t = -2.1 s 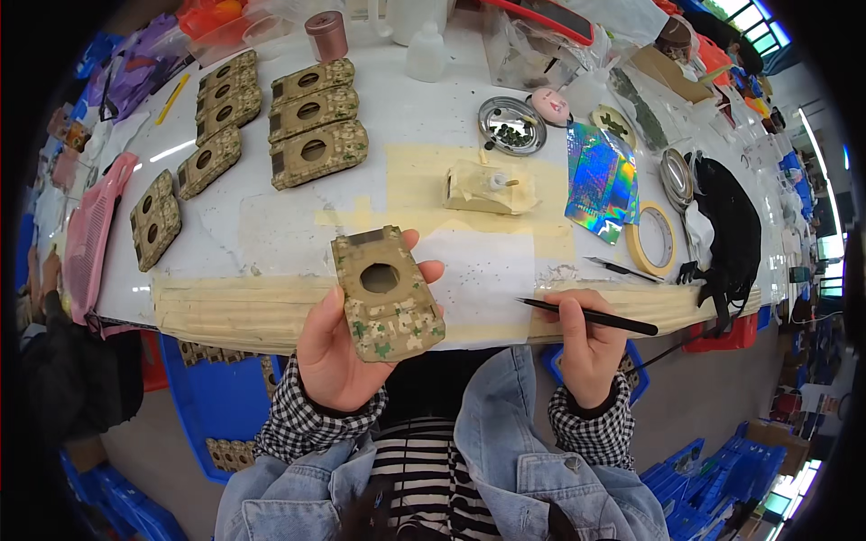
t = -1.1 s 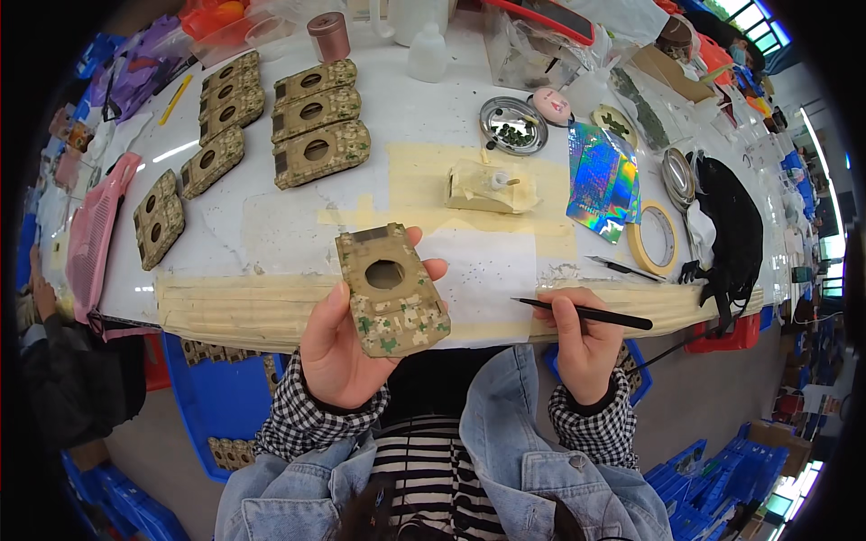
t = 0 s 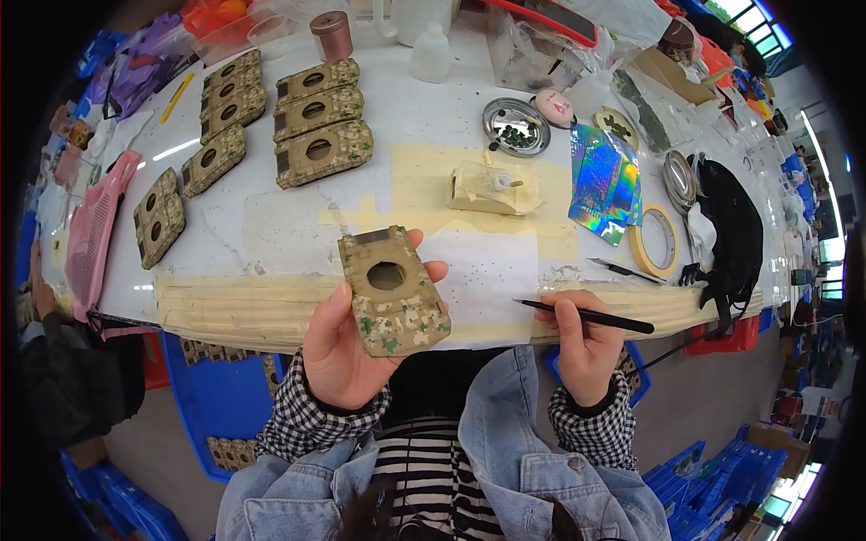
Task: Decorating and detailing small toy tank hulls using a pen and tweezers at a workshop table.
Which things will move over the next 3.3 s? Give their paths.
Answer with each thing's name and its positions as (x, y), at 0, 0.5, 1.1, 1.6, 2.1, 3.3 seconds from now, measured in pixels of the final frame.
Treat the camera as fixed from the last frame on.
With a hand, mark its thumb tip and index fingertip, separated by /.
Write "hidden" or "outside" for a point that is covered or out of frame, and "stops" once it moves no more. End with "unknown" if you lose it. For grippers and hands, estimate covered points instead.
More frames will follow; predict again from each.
camouflage toy tank hull: hidden hidden hidden hidden (394, 290) (422, 297)
black tweezers: (586, 314) hidden hidden (587, 313) hidden (561, 321)

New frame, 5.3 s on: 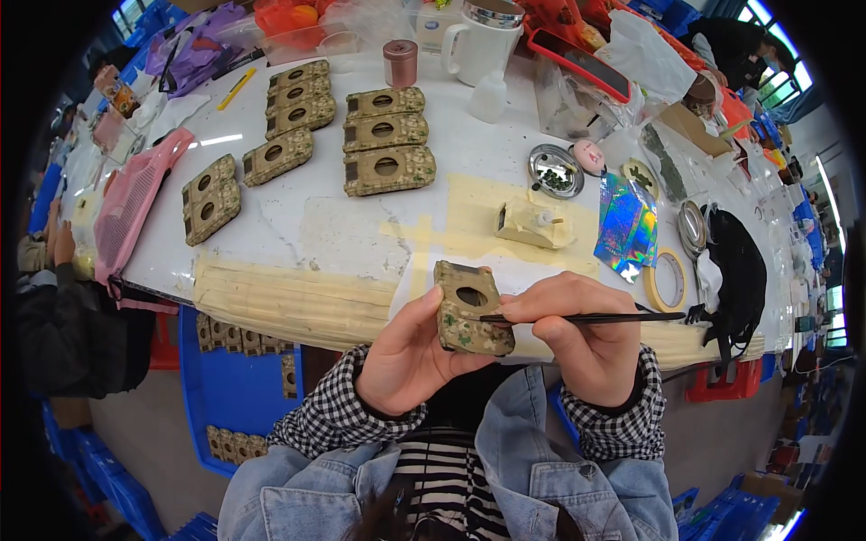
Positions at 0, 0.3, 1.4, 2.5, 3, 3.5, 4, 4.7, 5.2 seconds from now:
camouflage toy tank hull: (472, 308) (472, 309) (472, 309) (466, 306) (466, 303) (469, 305) (469, 307) (436, 293) (437, 296)
black tweezers: hidden (581, 318) (578, 317) (612, 250) (615, 263) (575, 299) (571, 299) (593, 248) (587, 324)
thin wooden glue stick: (556, 220) (556, 220) (556, 220) (556, 220) (574, 221) (514, 300) (510, 301) (556, 213) (550, 221)
left hand: (429, 286)/(486, 277) (429, 286)/(487, 278) (429, 287)/(483, 278) (417, 280)/(477, 271) (419, 277)/(481, 269) (421, 281)/(481, 272) (422, 282)/(482, 274) (383, 272)/(451, 256) (386, 276)/(452, 255)

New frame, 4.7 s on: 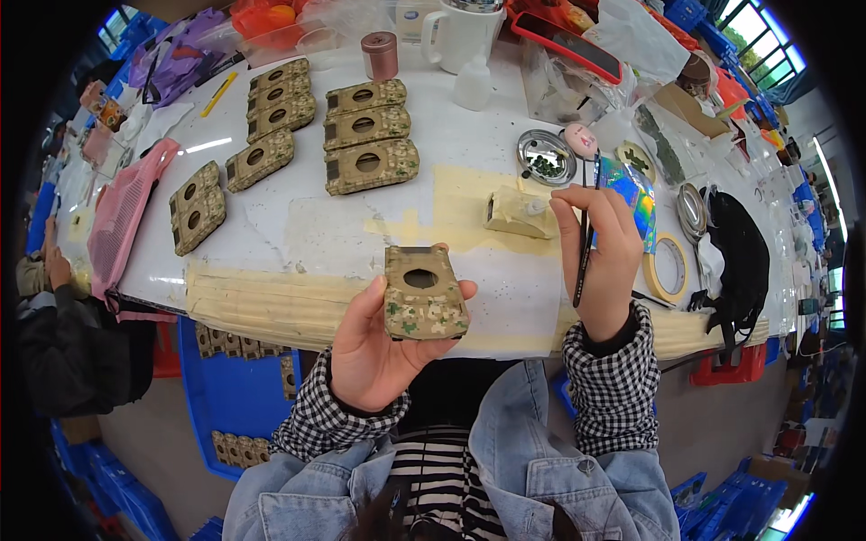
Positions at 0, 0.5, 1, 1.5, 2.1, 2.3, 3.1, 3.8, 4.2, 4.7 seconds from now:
camouflage toy tank hull: (424, 291) (424, 295) (441, 301) stops
black tweezers: (586, 237) (583, 316) (572, 292) stops
right hand: (558, 206)/(568, 196) (553, 324)/(547, 313) (547, 305)/(543, 304) stops

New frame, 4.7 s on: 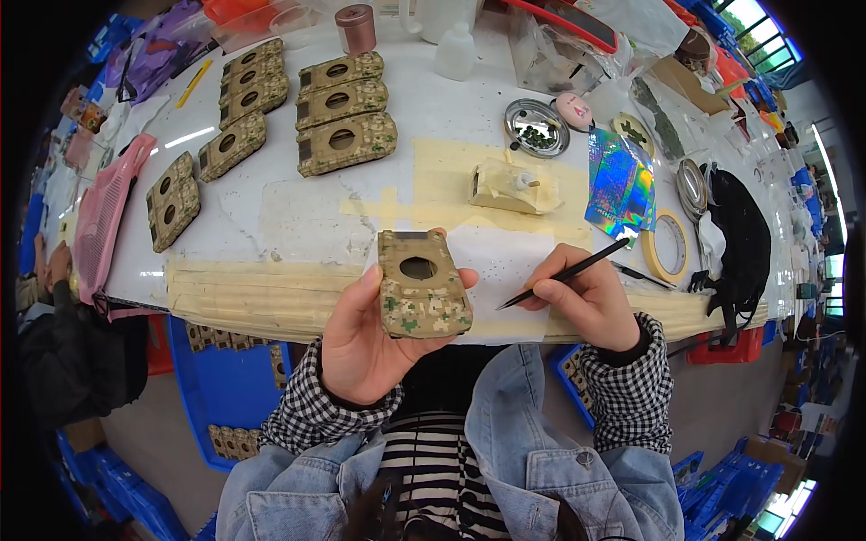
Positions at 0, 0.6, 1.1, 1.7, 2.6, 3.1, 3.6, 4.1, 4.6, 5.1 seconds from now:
camouflage toy tank hull: (421, 284) (422, 284) (417, 312) (412, 335) (432, 350) (449, 377) (452, 380) (453, 380) (448, 367) (447, 295)
black tweezers: (564, 273) (568, 273) (610, 315) (601, 316) (611, 312) (612, 271) (609, 270) (606, 269) (605, 265) (594, 326)
right hand: (539, 287)/(537, 289) (542, 282)/(538, 285) (559, 321)/(569, 291) (548, 323)/(557, 290) (566, 316)/(566, 291) (597, 267)/(573, 268) (590, 266)/(571, 269) (585, 265)/(567, 268) (594, 257)/(571, 263) (548, 334)/(539, 313)

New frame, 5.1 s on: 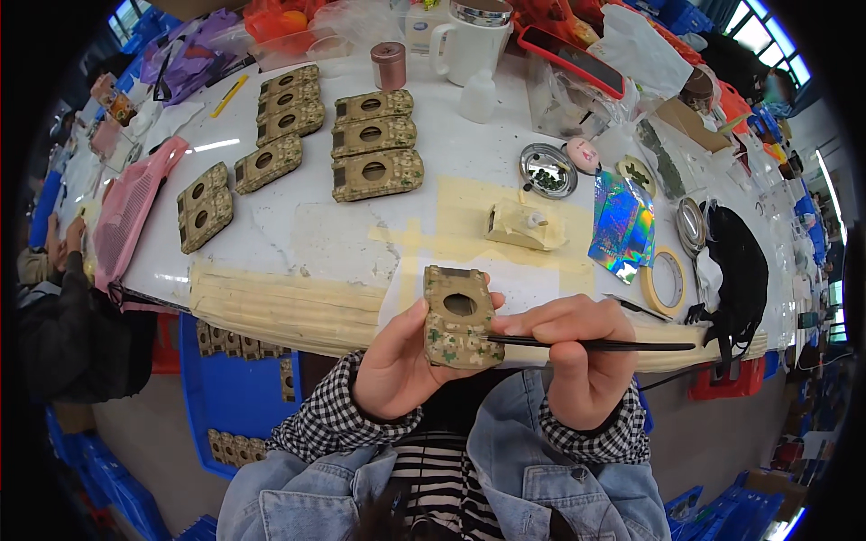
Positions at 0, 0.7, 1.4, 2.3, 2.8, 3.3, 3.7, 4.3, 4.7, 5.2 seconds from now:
black tweezers: (589, 344) (582, 340) (580, 340) (578, 340) (575, 340) (587, 327) (594, 253) (600, 258) (573, 300) (563, 298)
thin wooden glue stick: (543, 222) (543, 222) (543, 222) (543, 222) (543, 222) (543, 222) (543, 222) (554, 221) (512, 304) (507, 305)
right hand: (549, 350)/(542, 332) (534, 344)/(527, 327) (534, 342)/(527, 326) (530, 342)/(526, 323) (539, 344)/(530, 320) (554, 334)/(548, 307) (566, 237)/(572, 218) (568, 228)/(579, 219) (529, 296)/(529, 287) (530, 294)/(526, 292)

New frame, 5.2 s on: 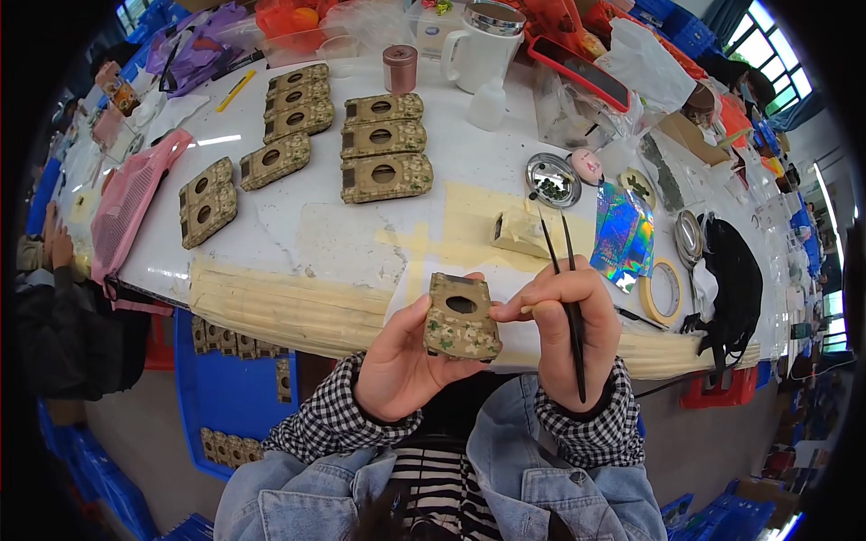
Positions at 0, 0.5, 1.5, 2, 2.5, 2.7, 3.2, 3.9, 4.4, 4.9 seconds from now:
camouflage toy tank hull: (461, 316) (457, 316) (421, 303) (421, 304) (421, 304) (420, 304) (420, 305) hidden hidden (421, 304)
black tweezers: (571, 306) (610, 277) (563, 322) (557, 311) stops
thin wooden glue stick: (516, 311) (563, 270) (556, 226) stops
left hand: (414, 293)/(473, 280) (408, 291)/(469, 278) (370, 280)/(436, 257) unknown
right hand: (541, 301)/(535, 299) (582, 259)/(574, 257) (532, 325)/(526, 317) (525, 316)/(524, 315) (524, 315)/(524, 316) (525, 316)/(523, 315) (525, 316)/(523, 315) (532, 312)/(527, 312) (525, 315)/(522, 316) (531, 311)/(526, 312)

